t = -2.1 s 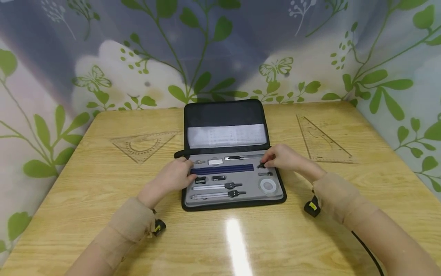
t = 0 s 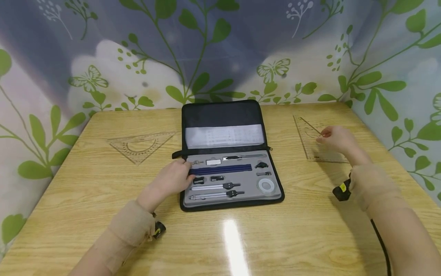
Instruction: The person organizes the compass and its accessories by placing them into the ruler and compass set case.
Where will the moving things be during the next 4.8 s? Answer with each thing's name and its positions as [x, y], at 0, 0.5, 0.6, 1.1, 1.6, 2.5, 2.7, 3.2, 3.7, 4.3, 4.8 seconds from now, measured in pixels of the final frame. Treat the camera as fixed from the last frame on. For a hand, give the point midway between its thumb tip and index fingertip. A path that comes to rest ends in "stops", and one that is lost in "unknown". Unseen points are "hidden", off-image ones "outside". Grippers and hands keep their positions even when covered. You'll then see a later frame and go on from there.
long clear set square: [316, 143] [316, 143] [313, 141] [312, 141] [315, 141] [315, 143] [315, 144] [308, 126] [284, 117] [242, 106] [231, 108]
right hand: [314, 136] [305, 148] [304, 149] [305, 145] [306, 143] [306, 146] [307, 150] [306, 139] [277, 123] [246, 108] [238, 108]

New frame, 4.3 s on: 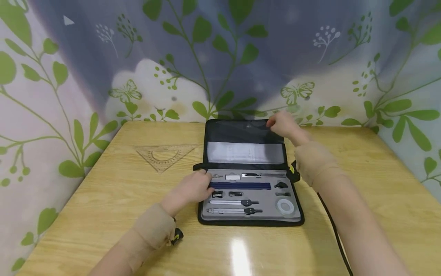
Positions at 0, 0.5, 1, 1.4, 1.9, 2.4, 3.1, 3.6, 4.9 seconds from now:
long clear set square: [265, 125] [253, 126] [250, 127] [251, 128] [250, 128] [250, 129] [251, 131] [251, 131] [251, 135]
left hand: [212, 183] [212, 182] [211, 166] [212, 147] [217, 146] [221, 144] [222, 143] [223, 147] [220, 147]
right hand: [267, 127] [259, 126] [257, 130] [258, 131] [259, 130] [259, 130] [258, 133] [259, 134] [260, 139]

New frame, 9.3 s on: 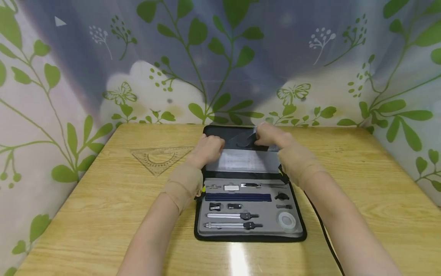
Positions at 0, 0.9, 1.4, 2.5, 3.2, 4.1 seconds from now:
long clear set square: [247, 141] [249, 146] [252, 146] [254, 147] [254, 148] [257, 151]
left hand: [220, 149] [220, 149] [221, 150] [221, 150] [220, 152] [205, 136]
right hand: [257, 142] [258, 148] [263, 138] [264, 142] [263, 143] [281, 132]

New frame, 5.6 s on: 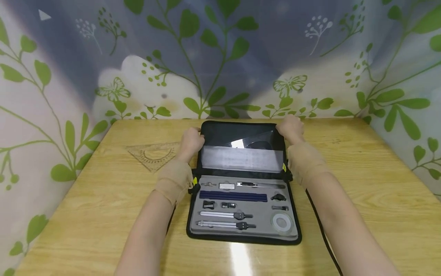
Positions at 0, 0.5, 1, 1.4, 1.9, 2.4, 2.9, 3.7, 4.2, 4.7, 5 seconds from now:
long clear set square: [254, 145] [254, 145] [254, 145] [253, 146] [252, 148] [250, 153] [250, 155] [249, 156] stops
left hand: [203, 133] [204, 133] [204, 133] [204, 133] [204, 134] [203, 136] [202, 140] [201, 141] [177, 143] [166, 163] [167, 163]

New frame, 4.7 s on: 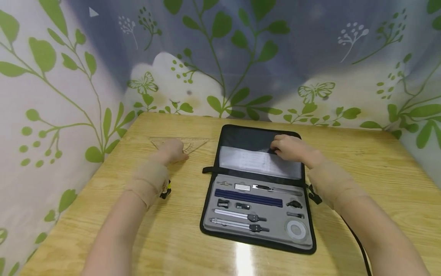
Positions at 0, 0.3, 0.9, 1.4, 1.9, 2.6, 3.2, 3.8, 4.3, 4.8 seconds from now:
clear triangle ruler with protractor: [178, 147] [178, 148] [176, 148] [177, 148] [179, 150] [179, 149] [185, 151] [190, 156] [186, 156] [185, 158]
left hand: [185, 157] [185, 156] [184, 148] [177, 149] [177, 150] [177, 159] [178, 160] [181, 158] [179, 155] [178, 159]
right hand: [271, 150] [272, 150] [273, 151] [275, 151] [275, 151] [275, 152] [275, 152] [223, 149] [195, 156] [198, 157]

